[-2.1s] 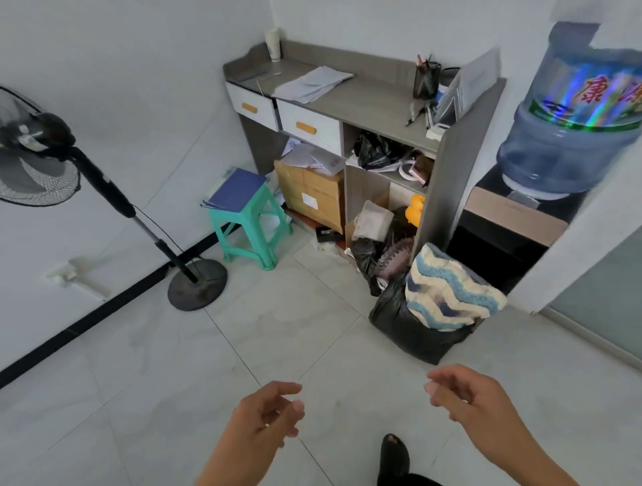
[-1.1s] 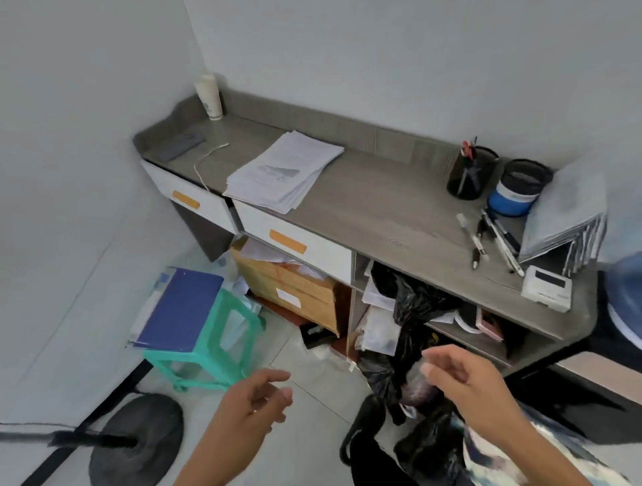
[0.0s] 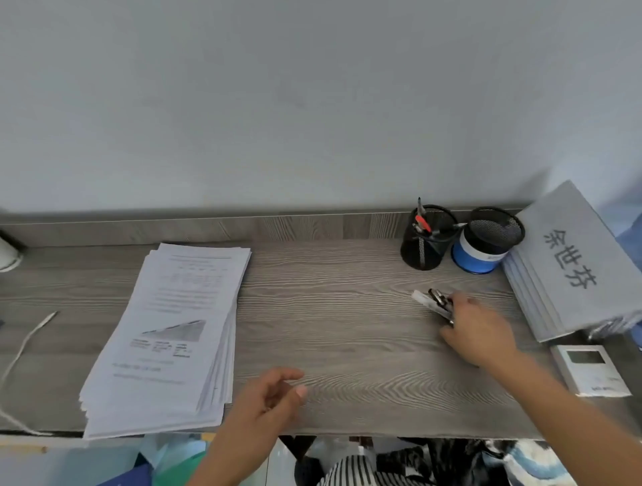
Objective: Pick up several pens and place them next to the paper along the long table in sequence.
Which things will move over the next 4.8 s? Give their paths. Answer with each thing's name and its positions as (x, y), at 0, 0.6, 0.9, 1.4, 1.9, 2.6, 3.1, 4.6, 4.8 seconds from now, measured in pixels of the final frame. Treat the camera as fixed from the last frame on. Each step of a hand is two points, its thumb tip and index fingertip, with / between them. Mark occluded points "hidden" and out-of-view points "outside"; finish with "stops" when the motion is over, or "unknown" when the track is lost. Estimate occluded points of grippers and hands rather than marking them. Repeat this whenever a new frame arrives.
bunch of pens: (441, 307) (412, 290) (393, 306) (308, 344) (225, 431) hidden hidden hidden hidden
left hand: (304, 390)/(305, 379) (282, 376)/(288, 365) (290, 367)/(296, 358) (300, 292)/(301, 284) (200, 387)/(196, 354) unknown
right hand: (442, 327)/(452, 305) (389, 289)/(393, 298) (383, 312)/(392, 321) (290, 382)/(291, 375) (234, 481)/(250, 472) outside unknown

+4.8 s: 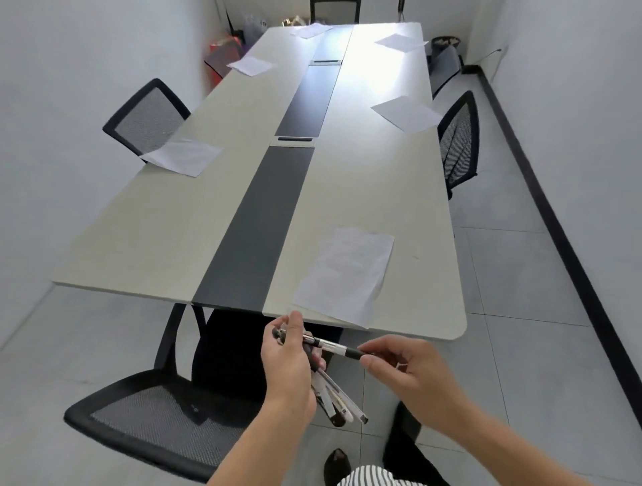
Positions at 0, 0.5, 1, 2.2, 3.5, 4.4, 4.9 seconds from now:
bunch of pens: (323, 386) (325, 314) (305, 312) (527, 262) (546, 129) (488, 68) (463, 79)
black and white pen: (326, 346) (354, 262) (404, 269) (397, 273) stops
white pen with translucent cap: hidden hidden hidden (533, 288) (596, 135) (483, 74) (418, 95)
slim cream pen: hidden (340, 322) (321, 324) hidden hidden hidden hidden
left hand: (295, 311)/(297, 320) (302, 257)/(304, 267) (292, 268)/(294, 274) (532, 216)/(525, 231) (542, 111)/(541, 115) (473, 56)/(473, 56) (442, 75)/(442, 74)
right hand: (361, 360)/(356, 361) (381, 268)/(380, 274) (408, 280)/(415, 282) (562, 275)/(549, 284) (616, 130)/(615, 136) (498, 67)/(506, 71) (429, 87)/(432, 92)

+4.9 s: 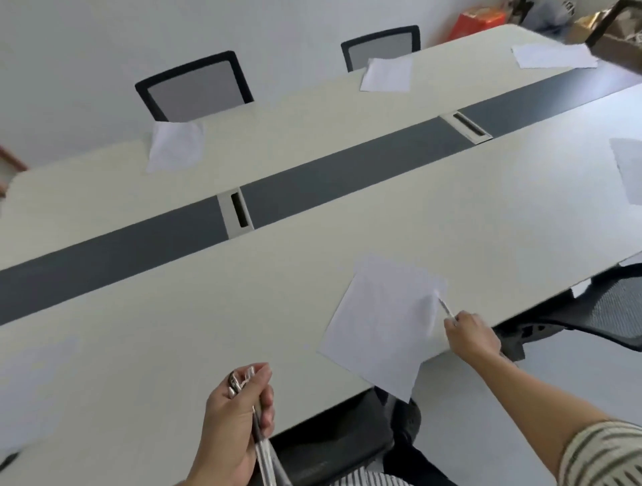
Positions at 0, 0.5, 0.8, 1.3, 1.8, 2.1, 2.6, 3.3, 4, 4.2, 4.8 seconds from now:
bunch of pens: (260, 436) (317, 396) (327, 383) (398, 396) outside outside outside outside outside outside outside
white pen with translucent cap: (444, 306) (395, 280) (408, 284) (409, 293) stops
clear pen with black grip: hidden hidden hidden (396, 362) outside outside outside outside outside outside outside
slim cream pen: hidden hidden hidden (416, 413) outside outside outside outside outside outside outside
left hand: (273, 369)/(271, 370) (301, 329)/(303, 338) (301, 310)/(302, 339) (371, 305)/(380, 332) outside outside outside outside outside outside outside
right hand: (455, 320)/(457, 332) (399, 294)/(410, 297) (409, 293)/(419, 294) (434, 404)/(436, 387) outside outside outside outside outside outside outside

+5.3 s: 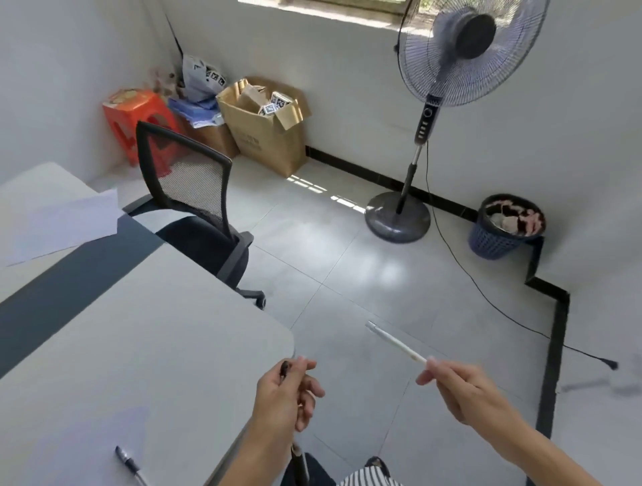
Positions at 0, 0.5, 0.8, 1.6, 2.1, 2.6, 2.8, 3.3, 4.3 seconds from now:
bunch of pens: (294, 431) (283, 240) (262, 160) (215, 118) (145, 119) (130, 124) (128, 113) (121, 115) hidden
slim cream pen: (399, 344) (359, 189) (333, 135) (221, 85) (128, 100) (44, 183) (50, 203) (56, 205) (56, 205)
left hand: (303, 356)/(315, 369) (284, 206)/(292, 212) (257, 132)/(265, 136) (199, 109)/(198, 107) (105, 117)/(121, 116) (102, 135)/(106, 135) (112, 131)/(105, 118) (89, 129)/(94, 126) (12, 78)/(18, 76)
right hand: (426, 361)/(419, 390) (374, 197)/(367, 205) (348, 135)/(344, 146) (234, 79)/(238, 85) (137, 87)/(146, 92) (48, 166)/(61, 169) (60, 189)/(64, 192) (63, 163)/(64, 167) (30, 72)/(29, 73)

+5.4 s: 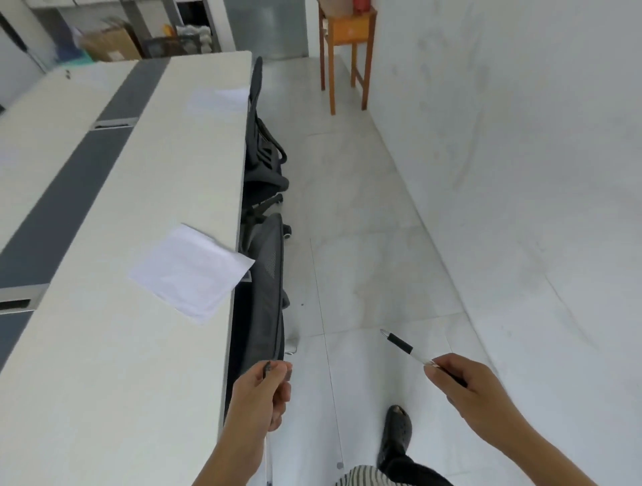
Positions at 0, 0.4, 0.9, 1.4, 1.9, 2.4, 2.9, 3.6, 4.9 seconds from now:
black and white pen: (416, 354) (336, 230) (223, 193) (200, 228) stops
clear pen with black grip: (269, 431) (252, 325) (176, 267) (183, 270) (175, 232) (239, 144) (329, 85) (308, 35) (221, 77)
left hand: (283, 367)/(293, 372) (246, 297)/(256, 299) (168, 262)/(181, 259) (155, 293)/(172, 286) (149, 258)/(173, 254) (223, 160)/(236, 167) (318, 101)/(325, 107) (284, 64)/(289, 66) (226, 68)/(229, 67)
right hand: (428, 371)/(432, 387) (346, 232)/(352, 240) (231, 186)/(235, 194) (206, 225)/(208, 227) (209, 218)/(209, 217) (265, 165)/(266, 173) (340, 105)/(342, 110) (320, 51)/(321, 55) (232, 82)/(232, 87)

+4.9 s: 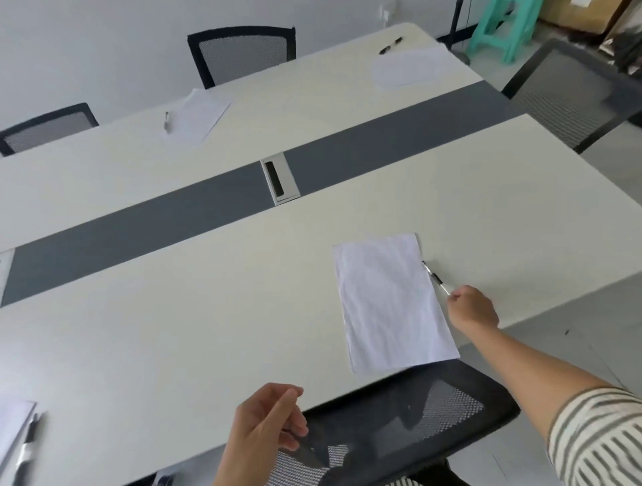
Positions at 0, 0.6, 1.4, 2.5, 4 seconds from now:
clear pen with black grip: (437, 280) (425, 276) (580, 346) hidden hidden
left hand: (291, 395)/(304, 400) (298, 356)/(308, 361) outside outside outside
right hand: (457, 297)/(452, 299) (445, 294)/(448, 290) outside outside outside

